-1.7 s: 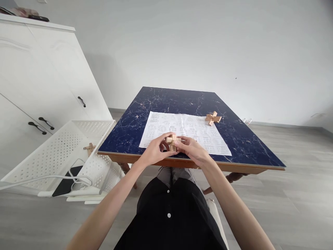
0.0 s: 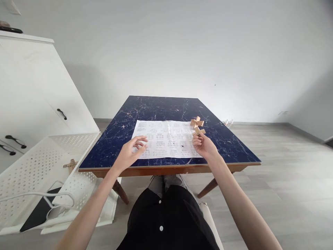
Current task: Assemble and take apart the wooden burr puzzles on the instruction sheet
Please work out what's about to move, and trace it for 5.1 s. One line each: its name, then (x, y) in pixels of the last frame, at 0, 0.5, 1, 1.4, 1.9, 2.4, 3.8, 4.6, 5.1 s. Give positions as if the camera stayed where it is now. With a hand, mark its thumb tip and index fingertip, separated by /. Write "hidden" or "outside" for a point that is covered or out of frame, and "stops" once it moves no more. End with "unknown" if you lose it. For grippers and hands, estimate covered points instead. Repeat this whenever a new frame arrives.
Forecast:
pale chunky wooden burr puzzle (three pieces): (199, 132) (208, 134) stops
brown flat slotted wooden burr puzzle (three pieces): (197, 122) (197, 122) (197, 122) (197, 122) (195, 120) (173, 116) (164, 125) stops
left hand: (148, 146)/(147, 138) (142, 145)/(141, 143) (142, 145)/(141, 143) (142, 144)/(141, 144) (151, 135)/(151, 135) (164, 123)/(162, 115) (167, 136)/(165, 119) (167, 133)/(162, 118) (167, 135)/(163, 121)
right hand: (196, 125)/(199, 135) (184, 141)/(186, 147) (185, 142)/(185, 148) (184, 140)/(185, 147) (199, 119)/(200, 120) (178, 114)/(178, 118) (169, 119)/(169, 124) (173, 119)/(173, 123) (170, 124)/(167, 122)

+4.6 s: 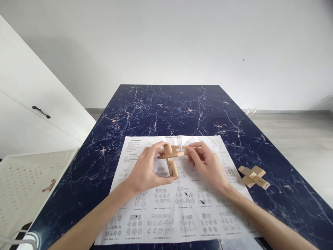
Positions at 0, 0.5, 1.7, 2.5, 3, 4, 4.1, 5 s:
brown flat slotted wooden burr puzzle (three pieces): (171, 157) (173, 162) (173, 163) (178, 163) (177, 162) (173, 158) (164, 157) (129, 150)
left hand: (177, 178)/(168, 145) (179, 185)/(171, 151) (177, 160)/(178, 169) (182, 167)/(173, 182) (179, 174)/(177, 176) (187, 168)/(187, 164) (177, 165)/(176, 161) (137, 154)/(124, 137)
right hand: (190, 148)/(188, 151) (184, 162)/(178, 157) (185, 161)/(182, 161) (195, 148)/(194, 149) (187, 151)/(180, 150) (192, 145)/(188, 144) (192, 146)/(188, 145) (189, 195)/(182, 191)

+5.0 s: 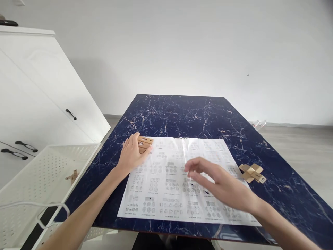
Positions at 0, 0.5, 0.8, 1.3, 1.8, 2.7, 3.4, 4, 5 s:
pale chunky wooden burr puzzle (three pieces): (252, 173) (252, 173) (252, 173) (243, 159) (176, 157) (178, 163) (177, 160) (174, 148) (176, 151)
left hand: (151, 147)/(141, 133) (177, 167)/(176, 151) (181, 161)/(182, 151) (176, 158)/(178, 152) (183, 168)/(180, 146) (182, 163)/(184, 162) (181, 159)/(186, 156) (175, 150)/(181, 141) (180, 158)/(176, 139)
right hand: (192, 171)/(187, 171) (263, 180)/(262, 173) (264, 178)/(269, 167) (245, 164)/(248, 164) (182, 157)/(182, 155) (186, 164)/(180, 159) (186, 164)/(179, 155) (181, 160)/(184, 152) (190, 150)/(189, 150)

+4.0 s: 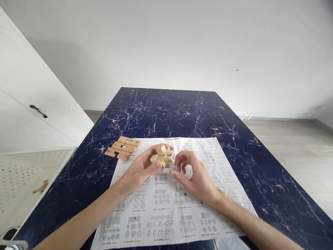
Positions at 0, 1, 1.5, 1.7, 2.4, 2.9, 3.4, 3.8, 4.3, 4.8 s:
pale chunky wooden burr puzzle (three pieces): (163, 156) (167, 157) (169, 163) (169, 162) (173, 155) (165, 164) (168, 167) (162, 174) (121, 183) (114, 179)
left hand: (164, 161)/(172, 147) (171, 168)/(165, 144) (175, 176)/(171, 150) (174, 171)/(172, 152) (171, 171)/(165, 155) (173, 177)/(168, 152) (173, 176)/(173, 164) (167, 180)/(165, 171) (127, 185)/(125, 176) (121, 180)/(110, 163)
right hand: (172, 170)/(176, 160) (182, 155)/(181, 154) (177, 168)/(171, 164) (175, 169)/(171, 166) (188, 150)/(186, 145) (178, 161)/(170, 158) (178, 159)/(172, 160) (177, 161)/(172, 161) (176, 164)/(171, 163) (176, 166)/(171, 164)

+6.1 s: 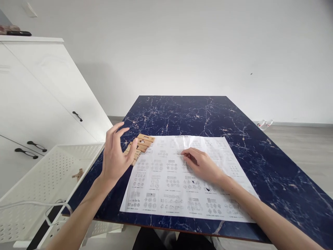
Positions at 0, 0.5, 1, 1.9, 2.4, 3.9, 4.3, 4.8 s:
left hand: (136, 141)/(132, 130) (186, 151)/(188, 150) (184, 152)/(185, 150) (181, 152)/(184, 151) (182, 152)/(184, 151) (170, 141)/(158, 126) (167, 140)/(154, 129) (171, 143)/(159, 129)

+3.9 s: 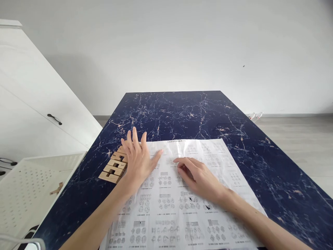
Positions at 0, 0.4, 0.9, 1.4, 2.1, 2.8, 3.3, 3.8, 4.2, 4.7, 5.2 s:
brown flat slotted wooden burr puzzle (three pieces): (121, 153) (121, 153) (121, 153) (121, 153) (129, 153) (150, 155) (160, 154) (166, 152) (171, 155) (171, 161) (171, 162)
left hand: (163, 149)/(147, 132) (159, 148)/(143, 135) (164, 152)/(149, 136) (162, 150)/(144, 137) (157, 148)/(140, 135) (169, 156)/(159, 139) (174, 161)/(163, 139) (176, 165)/(167, 140) (176, 185)/(173, 144) (175, 184)/(173, 145) (162, 174)/(163, 144)
right hand: (181, 169)/(173, 165) (181, 169)/(173, 165) (180, 169)/(174, 165) (180, 170)/(173, 165) (181, 170)/(173, 167) (181, 170)/(173, 167) (183, 166)/(176, 164) (185, 162)/(180, 160) (184, 167)/(175, 155) (182, 170)/(177, 151) (180, 171)/(179, 151)

